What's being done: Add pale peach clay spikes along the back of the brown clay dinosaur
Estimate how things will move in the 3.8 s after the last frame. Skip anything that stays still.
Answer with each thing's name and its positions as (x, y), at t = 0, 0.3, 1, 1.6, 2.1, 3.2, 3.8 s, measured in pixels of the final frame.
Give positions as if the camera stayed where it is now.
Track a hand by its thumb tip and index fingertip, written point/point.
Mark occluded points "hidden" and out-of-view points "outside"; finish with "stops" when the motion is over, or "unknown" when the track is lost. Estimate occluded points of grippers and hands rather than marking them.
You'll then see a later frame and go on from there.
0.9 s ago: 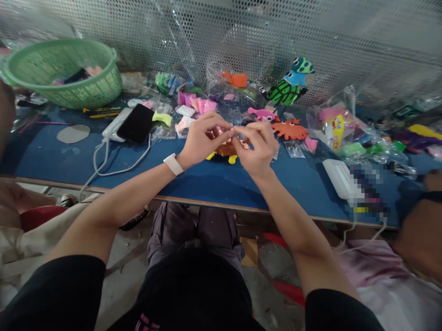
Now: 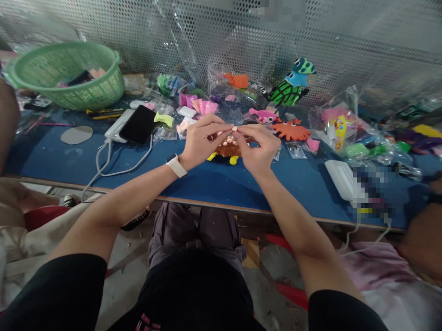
left hand: (230, 130)/(234, 129) (231, 130)/(235, 127) (233, 132)/(236, 129) (237, 132)/(235, 133) (237, 135)/(236, 136) (233, 130)/(229, 142) (234, 131)/(230, 141)

